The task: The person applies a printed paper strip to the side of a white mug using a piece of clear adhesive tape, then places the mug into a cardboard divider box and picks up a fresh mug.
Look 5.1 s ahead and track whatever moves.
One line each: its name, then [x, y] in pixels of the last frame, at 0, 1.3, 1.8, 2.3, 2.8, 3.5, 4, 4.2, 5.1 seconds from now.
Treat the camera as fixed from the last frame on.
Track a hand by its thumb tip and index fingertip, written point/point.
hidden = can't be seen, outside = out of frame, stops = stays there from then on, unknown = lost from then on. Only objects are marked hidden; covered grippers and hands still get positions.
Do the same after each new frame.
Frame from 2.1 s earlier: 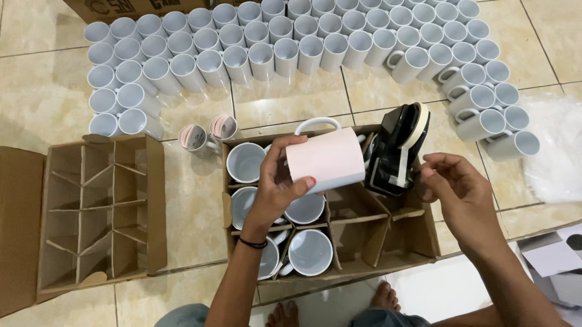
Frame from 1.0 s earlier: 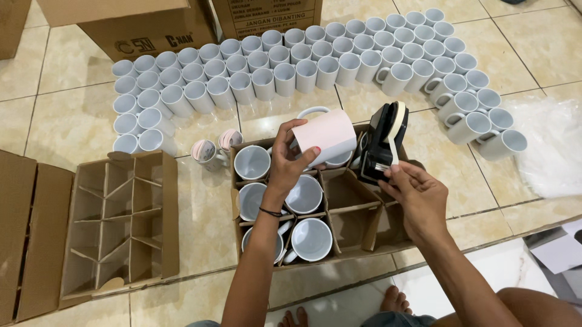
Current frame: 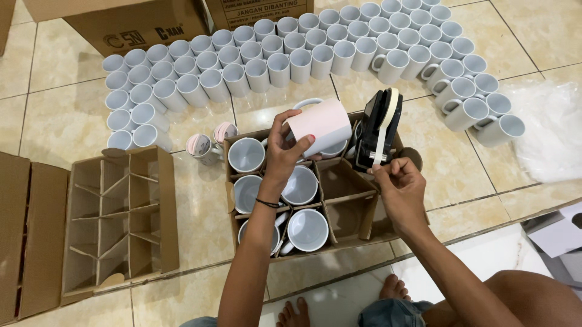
white mug: [318, 128] [303, 120] [302, 119] [304, 125] [307, 135] [312, 137] [305, 132] [306, 133] [310, 136]
pink printed paper strip: [318, 123] [303, 114] [302, 114] [303, 119] [305, 128] [311, 131] [304, 128] [305, 129] [309, 131]
piece of clear tape: [376, 165] [313, 131] [310, 131] [311, 133] [313, 143] [316, 147] [309, 142] [310, 143] [313, 145]
left hand: [312, 138]/[299, 112] [301, 132]/[284, 106] [300, 134]/[282, 108] [300, 138]/[283, 110] [301, 145]/[286, 116] [306, 149]/[291, 119] [299, 143]/[286, 120] [300, 146]/[287, 122] [303, 146]/[290, 122]
right hand: [376, 167]/[393, 173] [315, 129]/[334, 132] [310, 130]/[334, 144] [313, 133]/[343, 140] [313, 151]/[342, 103] [311, 149]/[338, 112] [310, 143]/[331, 108] [312, 146]/[331, 110] [314, 146]/[334, 110]

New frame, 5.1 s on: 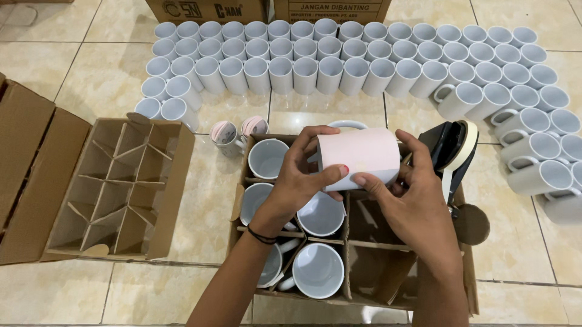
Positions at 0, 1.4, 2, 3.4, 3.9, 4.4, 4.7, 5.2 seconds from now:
white mug: [358, 159] [356, 156] [363, 168] [338, 162] [342, 162] stops
pink printed paper strip: [358, 153] [355, 150] [362, 169] [339, 168] [343, 168] stops
piece of clear tape: hidden hidden hidden hidden [454, 190] [448, 217] [440, 223] [437, 223]
left hand: [346, 170]/[338, 136] [342, 171]/[333, 130] [347, 199]/[341, 147] [317, 151]/[319, 133] [322, 153]/[324, 134] stops
right hand: [360, 175]/[397, 134] [355, 160]/[380, 133] [397, 148]/[389, 132] [479, 190]/[479, 178] [454, 198]/[449, 197] [453, 221]/[474, 228] [444, 224]/[457, 244] [440, 223]/[454, 246]

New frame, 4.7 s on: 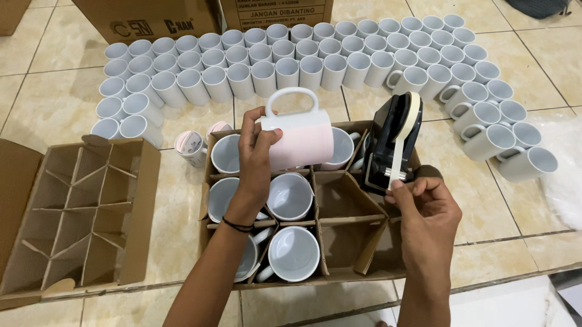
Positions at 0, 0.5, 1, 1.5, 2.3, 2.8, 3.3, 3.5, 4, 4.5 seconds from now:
white mug: [296, 140] [297, 139] [297, 141] [301, 144] [315, 171] [318, 180] [321, 182] [322, 184] [319, 179] [325, 180]
pink printed paper strip: [298, 146] [299, 145] [299, 148] [302, 150] [312, 179] [315, 186] [318, 189] [319, 191] [316, 188] [321, 187]
black tape dispenser: [391, 143] [391, 143] [380, 145] [369, 158] stops
piece of clear tape: [394, 181] [392, 182] [404, 188] [407, 195] [317, 156] [313, 165] [318, 168] [321, 170] [320, 164] [328, 169]
left hand: [276, 134]/[274, 115] [276, 134]/[274, 114] [278, 131]/[275, 114] [281, 134]/[278, 116] [301, 150]/[309, 132] [310, 154]/[315, 146] [314, 160]/[318, 149] [314, 163]/[318, 148] [308, 162]/[319, 144] [311, 167]/[322, 144]
right hand: [398, 181]/[412, 197] [395, 182]/[410, 200] [405, 193]/[427, 196] [410, 195]/[439, 197] [323, 158]/[339, 143] [316, 166]/[324, 159] [320, 171]/[332, 156] [319, 174]/[329, 158] [323, 154]/[319, 129] [323, 170]/[309, 155]

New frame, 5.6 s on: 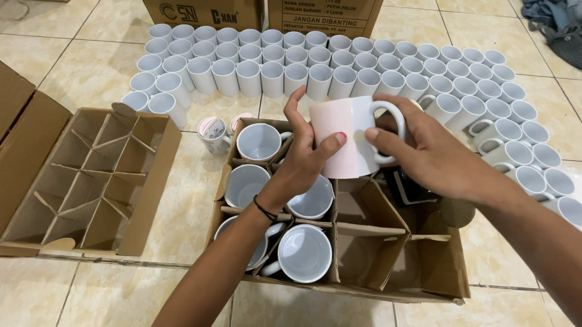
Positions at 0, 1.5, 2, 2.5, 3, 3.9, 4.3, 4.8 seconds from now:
white mug: [346, 137] [349, 149] [349, 147] [373, 138] [347, 105] [367, 117] stops
pink printed paper strip: [334, 139] [340, 151] [342, 149] [372, 146] [343, 105] [364, 116] stops
piece of clear tape: [360, 135] [365, 150] [367, 146] [383, 120] hidden hidden hidden hidden
left hand: [339, 134]/[306, 89] [351, 152]/[315, 100] [352, 148]/[317, 99] [353, 135]/[337, 89] [318, 107]/[347, 103] [340, 129]/[352, 117] [342, 131]/[349, 115] [345, 133]/[350, 120]
right hand: [370, 132]/[364, 102] [367, 152]/[371, 79] [371, 132]/[384, 87] [392, 88]/[386, 99] [402, 89]/[388, 59] [392, 128]/[406, 48] [385, 138]/[408, 52] [401, 126]/[404, 60]

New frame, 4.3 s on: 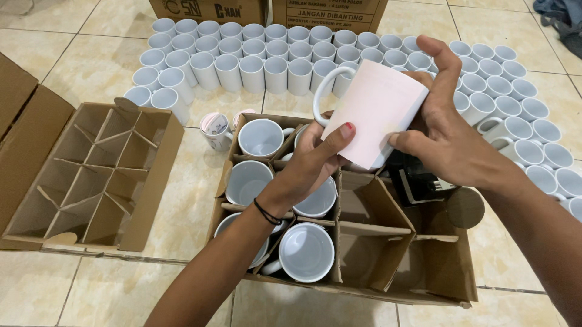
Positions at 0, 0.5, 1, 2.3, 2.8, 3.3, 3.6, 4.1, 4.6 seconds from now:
white mug: [376, 114] [378, 114] [377, 115] [397, 122] [390, 135] [397, 171] [399, 174] [383, 149] [246, 71]
pink printed paper strip: [373, 113] [375, 113] [375, 114] [390, 137] [370, 145] [376, 189] [377, 186] [369, 165] hidden
piece of clear tape: hidden hidden hidden [420, 110] [402, 142] hidden hidden hidden hidden
left hand: [349, 128]/[356, 111] [352, 130]/[357, 116] [351, 131]/[355, 110] [411, 113]/[398, 68] [390, 139]/[370, 35] [402, 201]/[394, 104] [400, 197]/[395, 97] [364, 150]/[368, 91] [262, 92]/[243, 52]
right hand: [394, 135]/[420, 44] [411, 122]/[415, 52] [410, 130]/[420, 59] [426, 132]/[421, 105] [396, 171]/[415, 79] [383, 219]/[401, 128] [389, 215]/[408, 132] [377, 188]/[400, 108] [242, 110]/[250, 22]

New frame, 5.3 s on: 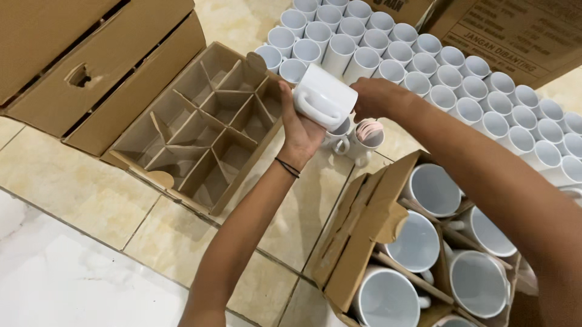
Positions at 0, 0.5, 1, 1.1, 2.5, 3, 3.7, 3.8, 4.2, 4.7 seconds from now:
white mug: [326, 95] [314, 96] [322, 103] [327, 103] outside outside outside outside outside outside
pink printed paper strip: hidden hidden [356, 99] [373, 96] outside outside outside outside outside outside
left hand: [280, 80]/[309, 72] [271, 81]/[297, 74] [275, 92]/[301, 77] [278, 93]/[311, 76] outside outside outside outside outside outside
right hand: [355, 122]/[353, 111] [345, 123]/[345, 115] [364, 94]/[366, 94] [376, 85]/[376, 86] outside outside outside outside outside outside

